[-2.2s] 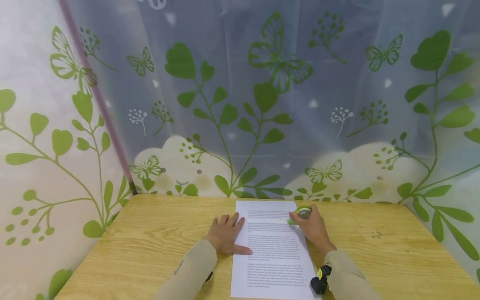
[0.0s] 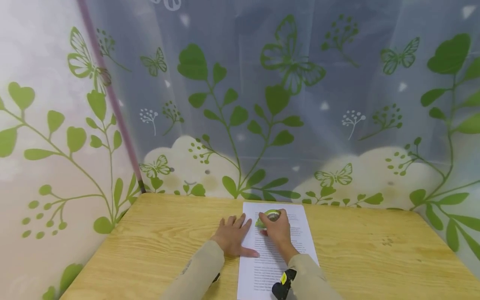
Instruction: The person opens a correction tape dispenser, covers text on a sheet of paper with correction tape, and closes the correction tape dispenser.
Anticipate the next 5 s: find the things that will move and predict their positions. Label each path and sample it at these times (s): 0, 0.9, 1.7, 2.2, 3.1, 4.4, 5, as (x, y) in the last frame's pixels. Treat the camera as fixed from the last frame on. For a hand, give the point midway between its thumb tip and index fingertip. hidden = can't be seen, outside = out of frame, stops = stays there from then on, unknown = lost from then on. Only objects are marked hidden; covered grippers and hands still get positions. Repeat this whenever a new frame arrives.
green correction tape dispenser: (270, 217) (267, 217) (270, 217) (273, 217) (281, 217) (292, 219) (299, 219)
right hand: (265, 209) (263, 210) (266, 210) (268, 211) (276, 212) (286, 212) (292, 213)

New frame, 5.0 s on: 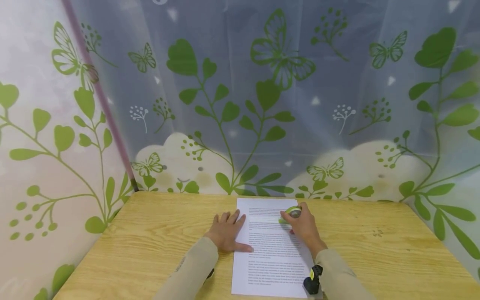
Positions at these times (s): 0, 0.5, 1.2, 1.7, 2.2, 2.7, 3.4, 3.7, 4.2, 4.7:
green correction tape dispenser: (293, 213) (296, 213) (303, 213) (305, 214) (307, 214) (309, 214) (311, 215) (312, 213) (268, 213) (263, 214)
right hand: (285, 208) (288, 208) (296, 205) (297, 209) (298, 209) (301, 207) (306, 204) (309, 202) (263, 205) (258, 206)

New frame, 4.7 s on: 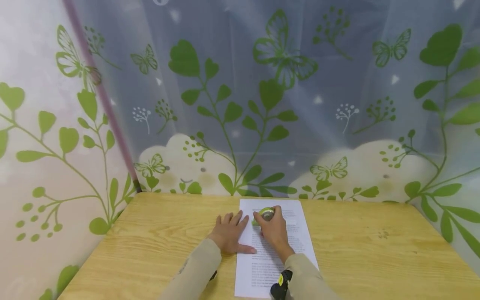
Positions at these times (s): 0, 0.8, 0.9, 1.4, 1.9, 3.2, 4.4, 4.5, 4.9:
green correction tape dispenser: (265, 216) (263, 214) (264, 214) (267, 214) (269, 214) (281, 215) (289, 216) stops
right hand: (261, 208) (259, 208) (259, 208) (262, 208) (264, 208) (275, 210) (283, 210) stops

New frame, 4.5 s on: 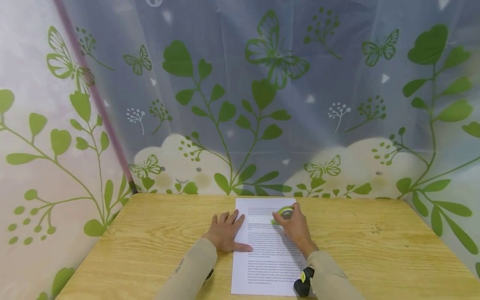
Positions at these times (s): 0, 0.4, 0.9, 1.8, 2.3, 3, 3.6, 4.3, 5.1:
green correction tape dispenser: (284, 214) (287, 214) (290, 214) (295, 214) (298, 214) (303, 215) (306, 214) (308, 215) (298, 213)
right hand: (278, 208) (281, 208) (284, 208) (288, 209) (291, 209) (295, 209) (299, 209) (301, 209) (296, 203)

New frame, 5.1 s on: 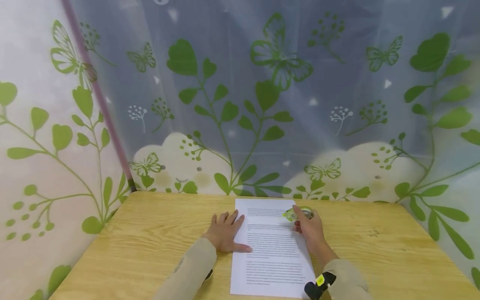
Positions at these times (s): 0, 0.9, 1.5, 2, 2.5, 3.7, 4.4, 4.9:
green correction tape dispenser: (298, 214) (262, 215) (260, 216) (261, 215) (263, 216) (273, 216) (277, 216) (280, 217)
right hand: (295, 204) (258, 209) (255, 209) (256, 210) (258, 210) (267, 211) (271, 211) (273, 211)

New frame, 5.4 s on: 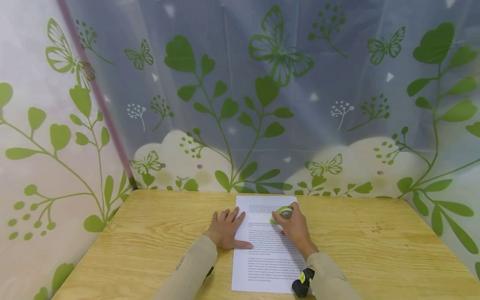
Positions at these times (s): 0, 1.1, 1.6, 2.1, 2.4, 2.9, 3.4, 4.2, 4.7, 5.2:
green correction tape dispenser: (283, 214) (294, 214) (297, 214) (302, 214) (304, 214) (307, 214) (309, 213) (317, 213) (312, 210) (299, 209)
right hand: (277, 209) (286, 209) (290, 210) (294, 210) (296, 209) (298, 209) (301, 209) (315, 203) (314, 202) (302, 200)

